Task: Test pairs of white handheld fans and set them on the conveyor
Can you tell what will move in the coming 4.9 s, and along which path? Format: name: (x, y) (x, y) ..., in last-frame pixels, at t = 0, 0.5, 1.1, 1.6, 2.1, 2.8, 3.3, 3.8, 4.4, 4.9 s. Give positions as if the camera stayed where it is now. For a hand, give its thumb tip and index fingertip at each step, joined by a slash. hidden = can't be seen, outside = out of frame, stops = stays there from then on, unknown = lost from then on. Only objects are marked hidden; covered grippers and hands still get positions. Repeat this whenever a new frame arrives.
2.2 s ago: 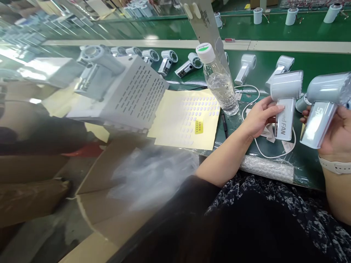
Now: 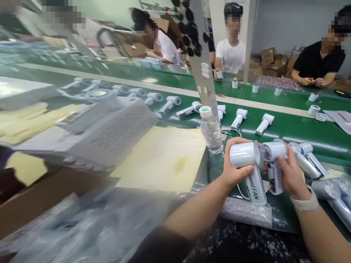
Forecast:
white handheld fan: (250, 168) (329, 142) hidden hidden outside stops
white handheld fan: (275, 162) (346, 145) hidden hidden outside stops
white handheld fan: (239, 118) (239, 118) (239, 118) (226, 119) (251, 169) (271, 149) (268, 150) (250, 142) (249, 143) (245, 143)
white handheld fan: (265, 123) (265, 123) (265, 123) (241, 116) (260, 153) (253, 142) (255, 141) (246, 135) stops
white charging cable: (240, 191) (240, 191) (240, 191) (240, 191) (240, 191) (252, 196) (248, 197) (247, 198) (248, 197) (248, 203)
left hand: (255, 170)/(243, 144) (272, 163)/(264, 143) (278, 168)/(276, 152) (266, 152)/(264, 143) (250, 130)/(259, 137) (230, 125)/(242, 133) (233, 127)/(243, 139) (214, 128)/(236, 141) (219, 131)/(235, 143) (215, 133)/(238, 144)
right hand: (279, 161)/(278, 145) (324, 155)/(349, 139) (291, 132)/(294, 129) (241, 124)/(247, 120) (251, 157)/(258, 154) (263, 156)/(264, 155) (254, 163)/(252, 162) (232, 169)/(242, 175) (237, 166)/(246, 171) (244, 163)/(248, 170)

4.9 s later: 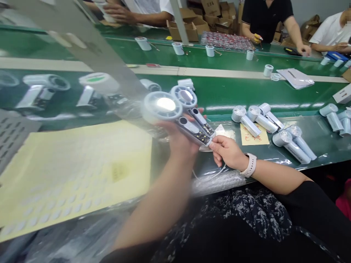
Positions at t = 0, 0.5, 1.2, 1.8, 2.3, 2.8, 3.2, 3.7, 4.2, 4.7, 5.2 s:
white handheld fan: (175, 117) hidden hidden (181, 133) (161, 131) (164, 133) (164, 134) (158, 137) (174, 135) (175, 139) (174, 143)
white handheld fan: (193, 110) (201, 109) (197, 110) (228, 98) (246, 110) (244, 111) (243, 112) (241, 115) (240, 117) (236, 119) (232, 124)
white charging cable: (208, 179) (205, 188) (205, 185) (214, 171) stops
left hand: (139, 115)/(191, 123) (157, 108)/(204, 122) (153, 130)/(205, 127) (216, 128)/(220, 119) (223, 129)/(218, 118) (220, 128)/(226, 120) (224, 129)/(222, 123) (218, 122)/(217, 121) (220, 124)/(224, 124) (209, 116)/(227, 120) (207, 113)/(225, 129)
right hand: (202, 141)/(212, 147) (214, 148)/(220, 153) (217, 140)/(227, 149) (229, 134)/(230, 120) (237, 127)/(237, 115) (237, 128)/(235, 117) (236, 130)/(233, 117) (238, 126)/(232, 122) (235, 124)/(231, 126) (233, 129)/(230, 127) (246, 113)/(239, 125)

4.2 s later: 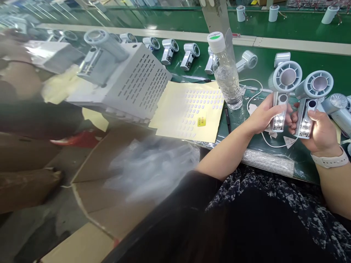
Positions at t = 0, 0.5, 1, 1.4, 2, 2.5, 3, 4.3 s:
white handheld fan: (282, 95) (277, 101) (279, 104) (274, 99) (279, 106) (278, 101) (276, 99) (278, 103)
white handheld fan: (312, 102) (309, 103) (299, 107) (293, 101) (298, 109) (301, 92) (301, 104) (309, 105)
small white cloth: hidden hidden hidden (298, 112) (310, 112) hidden hidden hidden
left hand: (290, 103)/(287, 106) (281, 91)/(291, 102) (278, 88)/(286, 111) (269, 82)/(282, 109) (273, 88)/(281, 118) (282, 102)/(283, 104) (269, 101)/(277, 93) (282, 113)/(283, 102)
right hand: (302, 109)/(294, 110) (300, 113)/(295, 110) (322, 100)/(301, 112) (293, 109)/(295, 109) (303, 109)/(311, 108) (296, 111)/(296, 103) (300, 112)/(299, 109) (310, 105)/(294, 108)

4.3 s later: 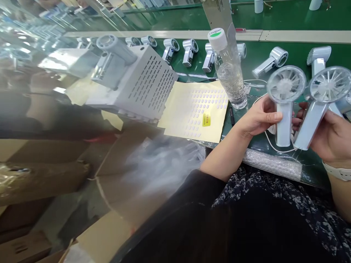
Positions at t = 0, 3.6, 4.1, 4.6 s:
white handheld fan: (285, 102) (294, 102) (303, 92) (300, 114)
white handheld fan: hidden (283, 60) (277, 80) (271, 102)
left hand: (290, 114)/(292, 101) (280, 86)/(303, 106) (274, 87)/(335, 86) (304, 86)/(307, 107)

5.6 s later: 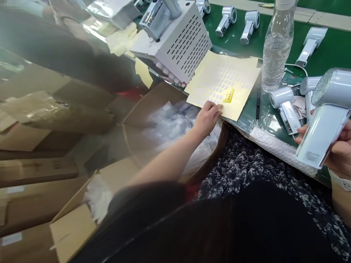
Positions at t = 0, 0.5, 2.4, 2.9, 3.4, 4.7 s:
white handheld fan: (326, 117) (327, 117) hidden hidden hidden (270, 121)
clear bubble wrap bag: hidden hidden hidden hidden (235, 116) (244, 129)
right hand: (322, 146)/(313, 121) (332, 149)/(313, 120) unknown

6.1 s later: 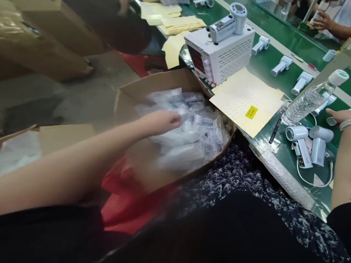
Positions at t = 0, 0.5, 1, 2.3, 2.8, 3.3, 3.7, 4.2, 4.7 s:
white handheld fan: hidden hidden (344, 136) (329, 131) (331, 137) outside (347, 141) (346, 137) (344, 138)
white charging cable: (313, 185) (313, 185) (313, 185) (301, 189) (302, 188) (307, 185) stops
left hand: (190, 123)/(175, 127) (270, 141)/(264, 143) outside (327, 108)/(331, 138) (317, 109)/(338, 141) (350, 166)/(340, 157) (350, 170)/(339, 147) (350, 163)/(337, 144) (349, 163)/(337, 144)

